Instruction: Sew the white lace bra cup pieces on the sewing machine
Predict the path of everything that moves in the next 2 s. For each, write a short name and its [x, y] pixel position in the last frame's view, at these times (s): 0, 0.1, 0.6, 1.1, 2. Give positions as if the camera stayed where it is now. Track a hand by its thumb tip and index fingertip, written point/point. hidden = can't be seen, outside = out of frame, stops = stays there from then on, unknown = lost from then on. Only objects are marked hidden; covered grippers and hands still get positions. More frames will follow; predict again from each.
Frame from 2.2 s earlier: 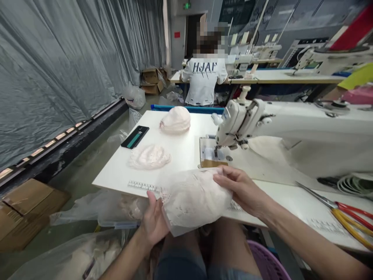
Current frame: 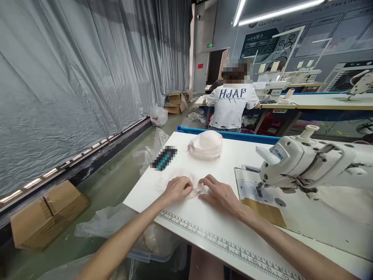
white lace cup piece: [178, 182] [177, 181] [177, 180] [181, 183] [153, 185]
left hand: [192, 186]/[193, 189] [190, 185]/[191, 189] [193, 186]/[192, 189] [193, 181]/[184, 183] [149, 164]/[149, 169]
right hand: [203, 192]/[200, 186] [203, 187]/[199, 186] [202, 183]/[201, 184] [201, 184]/[198, 181] outside/[357, 218]

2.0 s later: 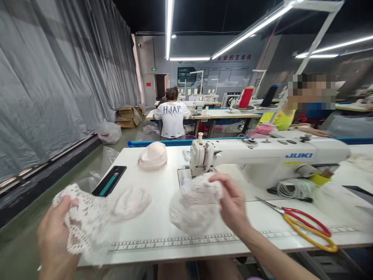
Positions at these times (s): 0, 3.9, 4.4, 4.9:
white lace cup piece: [82, 219] [227, 201] stops
white lace cup piece: [196, 204] [237, 204] stops
right hand: [218, 183]/[211, 182] [320, 229]/[303, 211] unknown

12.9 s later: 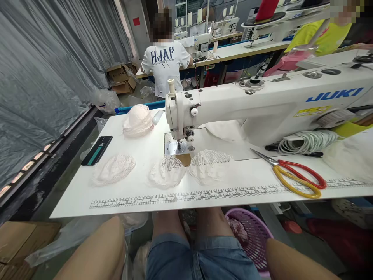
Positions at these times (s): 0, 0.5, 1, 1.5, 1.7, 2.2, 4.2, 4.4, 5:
sheer white mesh piece: [224, 132] [224, 132] [224, 132] [227, 139] [229, 138] [368, 145] [284, 234] [278, 237] [211, 165]

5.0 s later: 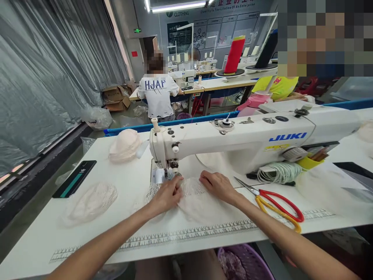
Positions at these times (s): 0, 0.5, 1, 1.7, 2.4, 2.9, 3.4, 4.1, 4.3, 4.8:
sheer white mesh piece: [195, 198] [200, 199] [221, 200] [219, 193] stops
sheer white mesh piece: [212, 161] [212, 161] [212, 161] [214, 167] outside outside outside outside outside [145, 212]
left hand: [180, 194]/[184, 181] [183, 190]/[194, 184] [202, 193]/[212, 191] [206, 169]/[213, 165] [214, 166]/[218, 160] [255, 223]/[263, 225] outside outside outside [148, 193]/[146, 194]
right hand: [203, 178]/[204, 182] [206, 180]/[207, 180] [211, 162]/[211, 161] [215, 162]/[210, 158] outside/[370, 194] outside/[315, 266] outside/[219, 278] outside outside [165, 197]/[164, 193]

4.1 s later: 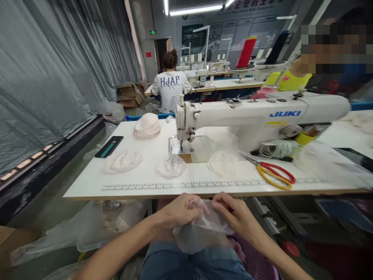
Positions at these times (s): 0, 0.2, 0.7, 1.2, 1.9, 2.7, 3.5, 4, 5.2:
white lace cup piece: [171, 166] [171, 166] [171, 166] [184, 166] [180, 163] [181, 163] [182, 156] [184, 152] [182, 153]
sheer white mesh piece: [200, 226] [182, 221] [171, 165] [185, 162] [180, 159] [180, 159] [182, 153] [184, 148] [181, 147]
left hand: [203, 213]/[210, 216] [186, 210]/[192, 214] [170, 158]/[168, 158] [182, 154]/[183, 155] [179, 153]/[180, 153] [174, 149]/[180, 150] [179, 148]/[181, 146] [188, 164]/[185, 162] [177, 157]/[181, 161]
right hand: [213, 204]/[215, 211] [201, 222]/[212, 229] [183, 160]/[183, 159] [201, 157]/[202, 160] [187, 156]/[185, 156] [187, 157]/[185, 156] [187, 152]/[186, 150] [190, 156]/[189, 160] [188, 159]/[188, 165]

